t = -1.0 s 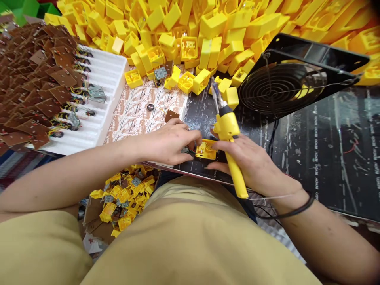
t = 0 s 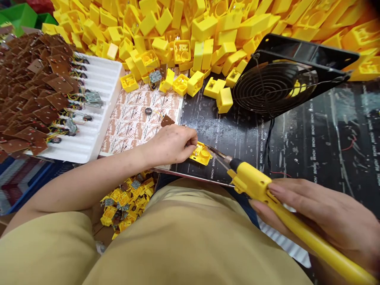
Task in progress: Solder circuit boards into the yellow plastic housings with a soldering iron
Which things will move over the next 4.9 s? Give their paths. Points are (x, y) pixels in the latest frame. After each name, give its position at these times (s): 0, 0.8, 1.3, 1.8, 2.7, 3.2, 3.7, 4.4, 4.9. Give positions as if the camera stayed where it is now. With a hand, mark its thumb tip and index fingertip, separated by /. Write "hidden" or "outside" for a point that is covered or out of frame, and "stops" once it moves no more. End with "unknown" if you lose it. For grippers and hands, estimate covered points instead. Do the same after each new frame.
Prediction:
yellow soldering iron: (256, 184) (255, 183) hidden hidden (220, 102) (235, 131) (255, 168) (264, 166) (261, 169)
yellow plastic housing: (224, 100) (224, 100) (227, 95) (203, 132) (202, 124) (205, 142) stops
small brown circuit board: (167, 121) (167, 121) hidden hidden (170, 124) (185, 129) hidden hidden hidden
left hand: (191, 145)/(191, 146) (190, 145)/(191, 147) (228, 109)/(222, 91) (197, 137)/(203, 116) (170, 112)/(170, 114) (192, 133)/(191, 136) (195, 134)/(193, 137) (196, 133)/(193, 137) (194, 137)/(193, 139)
right hand: (258, 199)/(263, 186) (259, 198)/(267, 199) unknown

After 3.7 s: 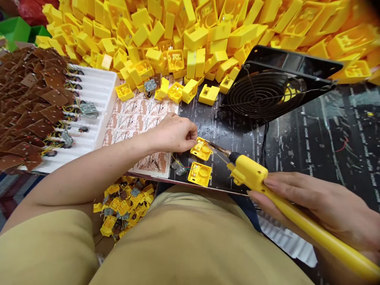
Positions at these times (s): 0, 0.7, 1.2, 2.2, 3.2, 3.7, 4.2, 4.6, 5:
yellow soldering iron: (252, 176) (262, 174) (259, 177) (257, 178) hidden hidden (254, 142) (234, 135) (232, 144)
yellow plastic housing: (199, 174) (199, 174) (199, 174) (199, 174) (148, 202) hidden hidden hidden hidden
yellow plastic housing: (202, 149) (202, 150) (203, 148) (204, 149) (149, 178) hidden hidden hidden hidden
yellow plastic housing: (190, 90) (190, 90) (190, 90) (190, 90) (190, 90) (192, 95) (203, 148) (210, 158) (218, 161)
yellow plastic housing: (176, 92) (176, 92) (176, 92) (176, 92) (176, 92) (179, 115) (184, 143) (192, 126) (194, 138)
yellow plastic housing: (162, 89) (162, 89) (162, 89) (162, 89) (162, 89) (166, 111) (170, 136) (149, 122) (149, 122)
small brown circuit board: hidden hidden hidden hidden hidden hidden (174, 112) (176, 105) (176, 105)
left hand: (192, 141)/(190, 144) (193, 141)/(190, 144) (191, 144)/(191, 147) (191, 146)/(189, 149) (153, 202)/(163, 183) (200, 100)/(187, 97) (174, 145)/(179, 139) (176, 147)/(187, 129) (191, 135)/(206, 127)
right hand: (256, 195)/(259, 184) (272, 191)/(274, 187) (259, 194)/(280, 172) (261, 202)/(275, 197) unknown

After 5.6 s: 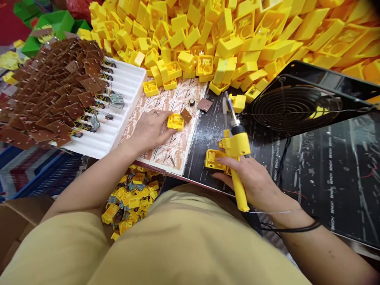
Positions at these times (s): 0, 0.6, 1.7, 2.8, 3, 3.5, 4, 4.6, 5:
yellow soldering iron: (237, 150) (257, 150) (220, 131) (274, 184) (260, 184) (265, 181) (291, 161) (232, 142) (235, 140)
yellow plastic housing: (240, 167) (242, 168) (261, 170) stops
yellow plastic housing: (215, 160) (223, 161) hidden (235, 164) (235, 164) (235, 164) (235, 164) hidden hidden
yellow plastic housing: (175, 122) (203, 146) (205, 151) (212, 156) (211, 156) (211, 156) (212, 156) (208, 154) (213, 155)
small brown circuit board: (186, 116) (197, 135) (174, 146) hidden hidden hidden hidden hidden (191, 149)
left hand: (173, 128)/(166, 113) (188, 126)/(183, 127) (184, 139)/(184, 141) (201, 149)/(197, 152) (201, 148)/(197, 152) (202, 147)/(197, 150) (201, 147)/(197, 151) (199, 145)/(198, 147) (195, 152)/(198, 138)
right hand: (220, 174)/(222, 162) (226, 175)/(234, 158) (201, 157)/(204, 142) (275, 200)/(299, 175) (262, 202)/(274, 191) (270, 201)/(276, 197) (264, 188)/(272, 162) (211, 161)/(212, 151) (214, 161)/(215, 150)

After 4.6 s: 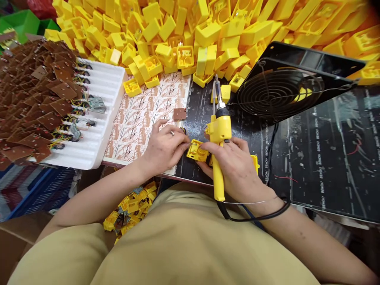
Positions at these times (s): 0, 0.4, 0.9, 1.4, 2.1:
yellow soldering iron: (220, 136) (222, 133) (221, 134) (209, 137) (220, 135)
small brown circuit board: hidden (180, 147) (181, 150) (180, 156) hidden
left hand: (188, 142)/(187, 145) (184, 150)/(187, 136) (183, 154)/(183, 149) (186, 154)/(188, 149) (193, 151)/(195, 150)
right hand: (202, 158)/(201, 147) (204, 157)/(203, 146) (206, 158)/(202, 147) (197, 156)/(194, 152) (204, 154)/(201, 150)

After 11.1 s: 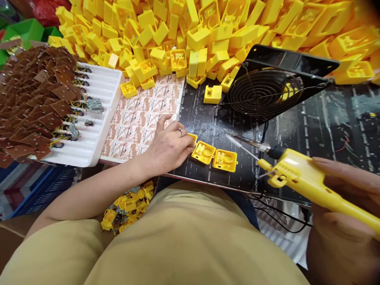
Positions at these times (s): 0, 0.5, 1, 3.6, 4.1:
yellow soldering iron: hidden (249, 177) (262, 179) hidden hidden
yellow plastic housing: (204, 153) (204, 153) (204, 153) (204, 153) (177, 153)
left hand: (191, 144)/(188, 148) (196, 143)/(192, 147) (196, 142)/(191, 145) (190, 153)/(192, 156) (172, 151)/(175, 128)

